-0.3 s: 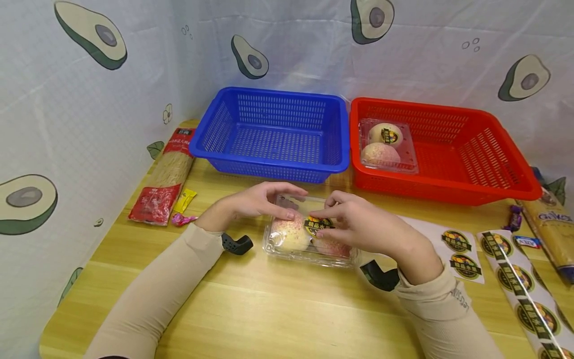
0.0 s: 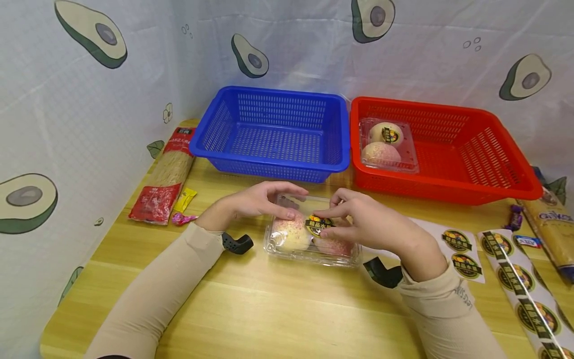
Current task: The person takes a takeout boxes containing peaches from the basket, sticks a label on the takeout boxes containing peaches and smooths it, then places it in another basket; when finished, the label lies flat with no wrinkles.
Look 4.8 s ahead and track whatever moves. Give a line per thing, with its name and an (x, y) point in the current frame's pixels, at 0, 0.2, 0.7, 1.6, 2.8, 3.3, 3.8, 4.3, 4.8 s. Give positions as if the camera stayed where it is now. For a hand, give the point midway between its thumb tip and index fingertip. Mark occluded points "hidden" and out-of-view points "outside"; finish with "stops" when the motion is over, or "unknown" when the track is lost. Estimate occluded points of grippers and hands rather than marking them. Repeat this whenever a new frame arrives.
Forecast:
left hand: (310, 206) (310, 206) (310, 206) (315, 207) (316, 208) (308, 194) (233, 122) (221, 131) (221, 131)
right hand: (329, 228) (332, 228) (344, 228) (380, 187) (395, 175) (395, 175) (394, 175) (393, 175) (386, 177)

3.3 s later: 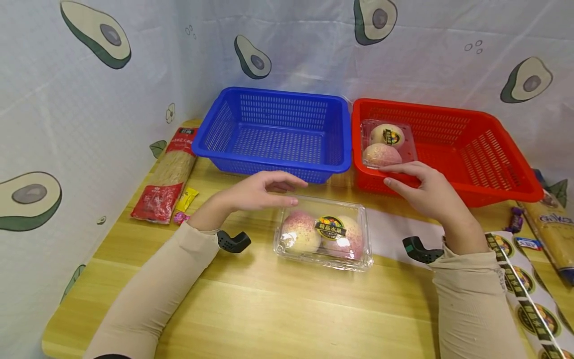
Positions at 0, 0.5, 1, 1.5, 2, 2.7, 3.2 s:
clear plastic box of peaches: (324, 232) (324, 232) (324, 232) (324, 232) (324, 232) (323, 236) (314, 224)
round black and yellow label: (330, 227) (330, 227) (330, 227) (330, 227) (330, 227) (328, 237) (313, 237)
left hand: (310, 195) (236, 122) (223, 131) stops
right hand: (396, 176) (395, 177) (394, 176) (387, 178) (342, 217) (336, 226) (329, 224)

